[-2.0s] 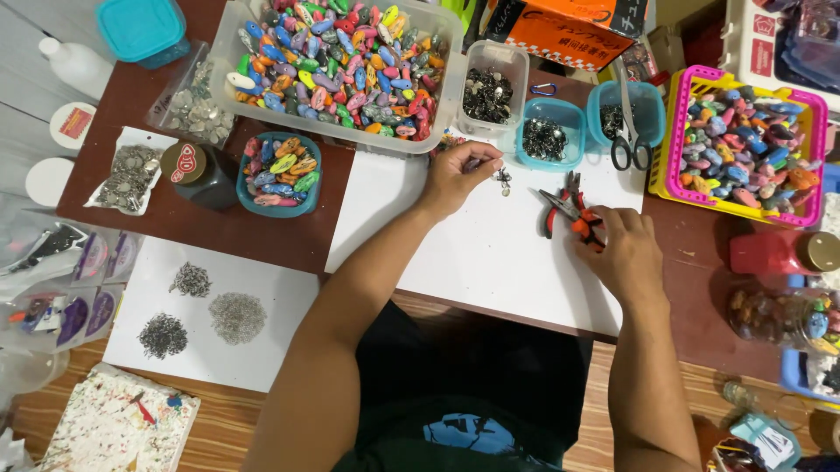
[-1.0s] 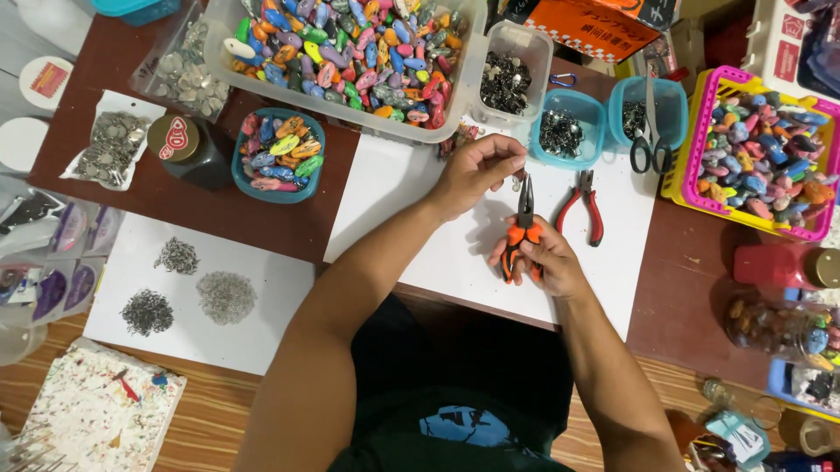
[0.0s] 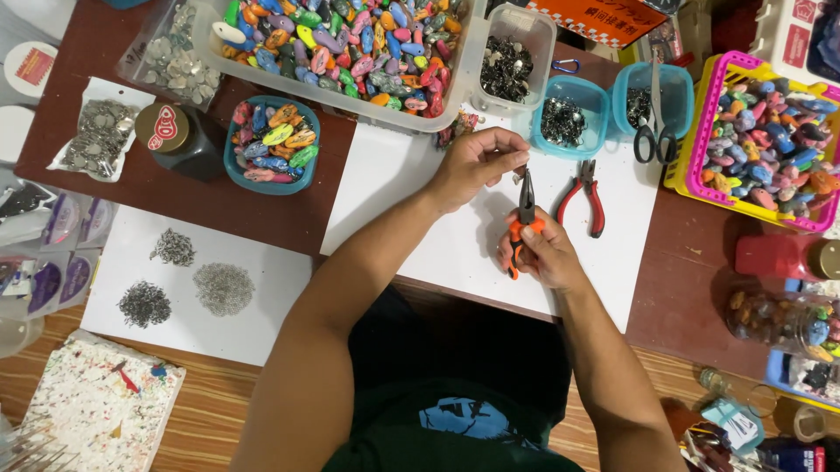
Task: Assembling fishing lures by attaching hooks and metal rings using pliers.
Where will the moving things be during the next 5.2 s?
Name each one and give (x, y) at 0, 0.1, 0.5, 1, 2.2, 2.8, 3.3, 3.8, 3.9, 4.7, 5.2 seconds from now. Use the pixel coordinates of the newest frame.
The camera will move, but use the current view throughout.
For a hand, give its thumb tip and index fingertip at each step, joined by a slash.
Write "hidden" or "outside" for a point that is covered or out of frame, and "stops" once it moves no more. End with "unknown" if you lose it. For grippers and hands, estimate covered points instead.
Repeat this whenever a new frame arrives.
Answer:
orange-handled needle-nose pliers: (525, 222) (523, 221) (522, 219) (530, 216) (584, 203) (623, 216) stops
purple lure body: hidden hidden hidden hidden (494, 160) (505, 178) (505, 147) (546, 128) (543, 126) (560, 132) (566, 135)
thin black loop with small metal fitting: (524, 165) (521, 164) (519, 159) (513, 143) hidden (531, 167) (578, 143) (599, 136) (595, 135) (595, 136) (595, 145)
left hand: (520, 159)/(525, 152) (517, 161)/(522, 153) (516, 157)/(520, 148) (512, 152)/(513, 137) (504, 141)/(506, 138) (513, 173)/(515, 168) (510, 157)/(529, 141) (564, 123)/(569, 103) (553, 122)/(564, 110) (558, 126)/(566, 123) (554, 129)/(565, 119)
right hand: (529, 226)/(509, 217) (526, 227)/(508, 222) (524, 227)/(507, 220) (538, 222)/(514, 209) (588, 223)/(600, 188) (547, 166)/(530, 162) (599, 151)/(579, 147) (607, 153)/(605, 136) (602, 153)/(604, 135) (597, 159)/(599, 140) (592, 160)/(604, 144)

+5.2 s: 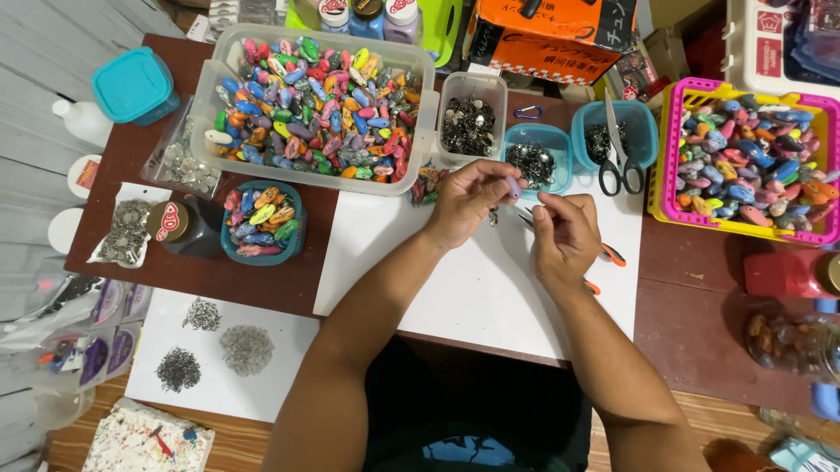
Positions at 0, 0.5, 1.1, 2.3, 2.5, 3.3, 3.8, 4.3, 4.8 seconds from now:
thin black loop with small metal fitting: (535, 195) (533, 197) (535, 203) (527, 203) (527, 203) (524, 205) stops
right hand: (537, 209)/(543, 194) (532, 210)/(540, 197) (534, 213)/(542, 202) (528, 216)/(535, 208) (528, 216)/(536, 208) (525, 219)/(532, 211) stops

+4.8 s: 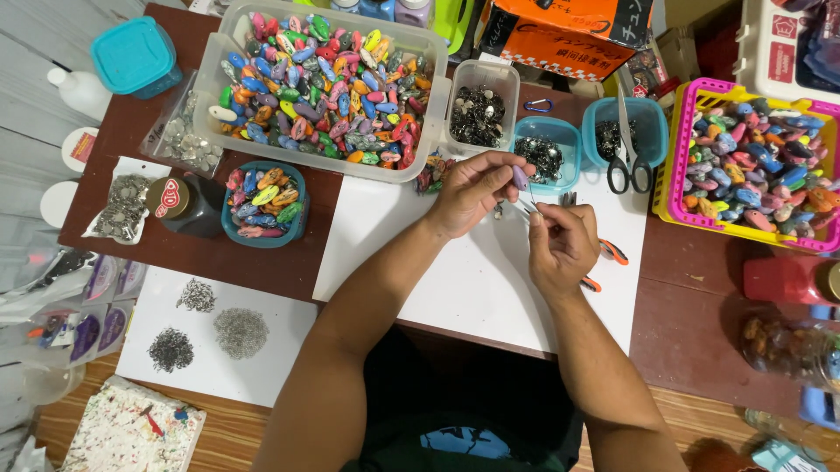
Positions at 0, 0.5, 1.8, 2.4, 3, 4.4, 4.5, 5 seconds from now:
purple lure body: (520, 177) (520, 177) (528, 190) (530, 192) (530, 194) (532, 198) (529, 198) (524, 184)
left hand: (502, 172)/(519, 162) (501, 172)/(520, 158) (511, 184)/(531, 177) (514, 184)/(532, 179) (516, 187)/(532, 182) (516, 191)/(529, 188) (516, 192)/(526, 190) (516, 181)/(525, 173)

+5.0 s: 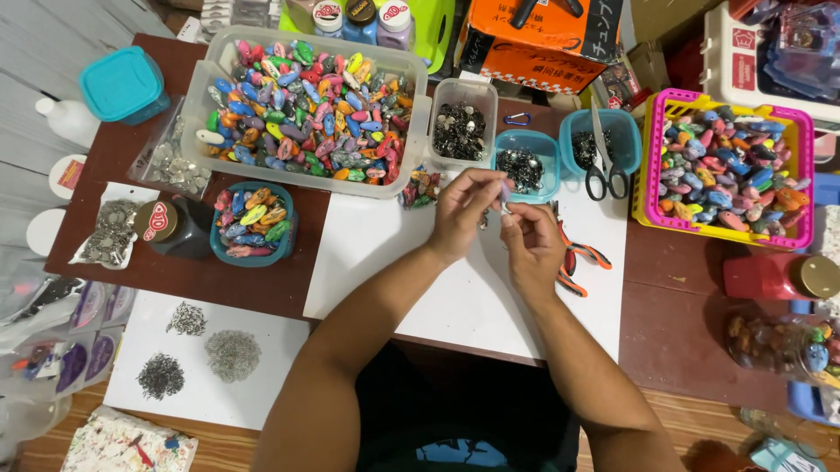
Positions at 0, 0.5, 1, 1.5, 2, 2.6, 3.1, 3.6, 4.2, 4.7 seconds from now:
purple lure body: (504, 191) (503, 189) (508, 190) (480, 152) (497, 182) (497, 181) (497, 180) (510, 199) (516, 206) (516, 205)
thin black loop with small metal fitting: (507, 210) (504, 219) (498, 241) (510, 207) (511, 207) (512, 206) (506, 207) (513, 216) (514, 222) (509, 239)
left hand: (496, 189)/(504, 181) (512, 203)/(505, 178) (513, 203)/(510, 182) (467, 161)/(476, 143) (481, 177)/(498, 163) (480, 177)/(498, 165) (480, 176)/(497, 164) (495, 195)/(513, 187) (503, 202)/(517, 195) (504, 201)/(517, 196)

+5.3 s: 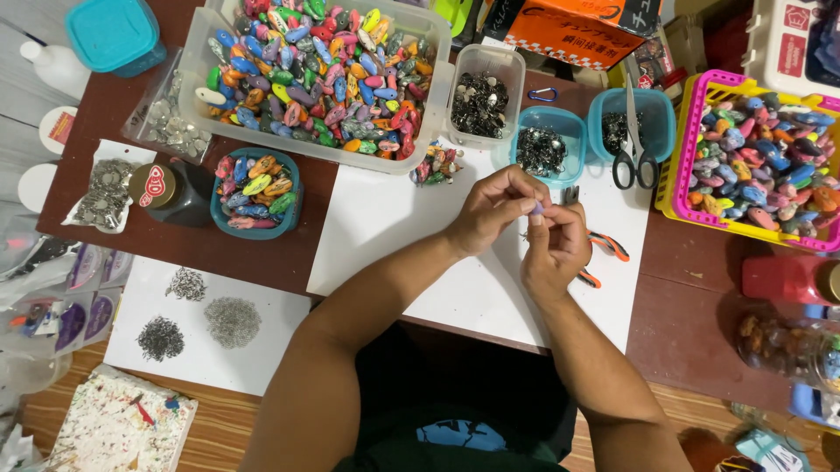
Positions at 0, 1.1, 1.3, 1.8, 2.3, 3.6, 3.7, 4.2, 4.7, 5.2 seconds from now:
purple lure body: (537, 207) (533, 186) (519, 166) (532, 178) (529, 205) (504, 264) (502, 263) (498, 258) (500, 256) (497, 248)
thin black loop with small metal fitting: (524, 235) (512, 239) (510, 237) (506, 226) (544, 208) (523, 262) (522, 263) (518, 261) stops
left hand: (526, 200)/(528, 196) (540, 195)/(528, 170) (525, 178)/(515, 158) (534, 187)/(528, 173) (538, 210)/(536, 200) (513, 270)/(515, 260) (512, 269)/(514, 261) (510, 264)/(507, 253) (508, 263)/(509, 253) (508, 257)/(511, 250)
right hand: (536, 214)/(540, 212) (524, 209)/(529, 200) (515, 209)/(519, 204) (524, 207)/(526, 195) (563, 199)/(562, 196) (524, 264)/(530, 260) (523, 264)/(529, 260) (523, 263)/(527, 260) stops

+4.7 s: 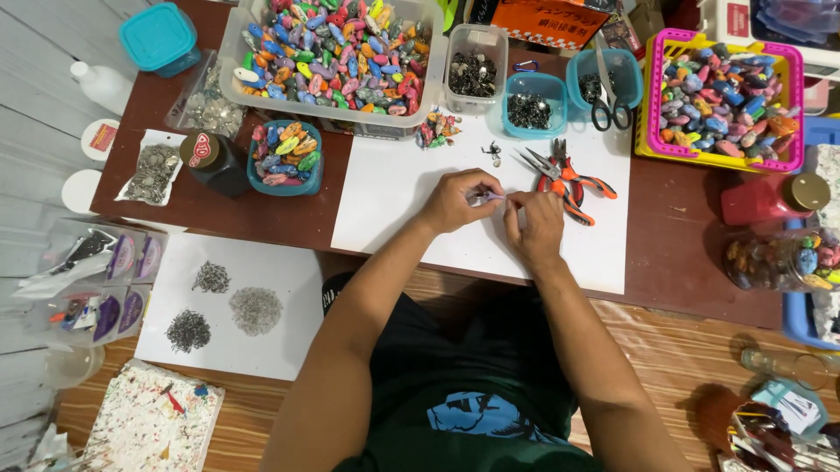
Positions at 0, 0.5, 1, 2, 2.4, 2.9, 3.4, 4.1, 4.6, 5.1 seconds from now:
purple lure body: (491, 197) (488, 192) (484, 187) (495, 195) (518, 190) (520, 191) (516, 193) (510, 194) stops
left hand: (498, 202)/(498, 193) (498, 199)/(500, 193) (495, 195)/(496, 187) (502, 202)/(504, 192) (501, 201)/(501, 180) (504, 201)/(503, 183) (502, 194)/(504, 174) (500, 191)/(499, 187) stops
right hand: (510, 202)/(512, 199) (507, 198)/(510, 197) (510, 197)/(514, 199) (507, 198)/(510, 186) (525, 197)/(528, 188) (521, 197)/(528, 187) (517, 197)/(523, 188) (514, 202)/(517, 191) stops

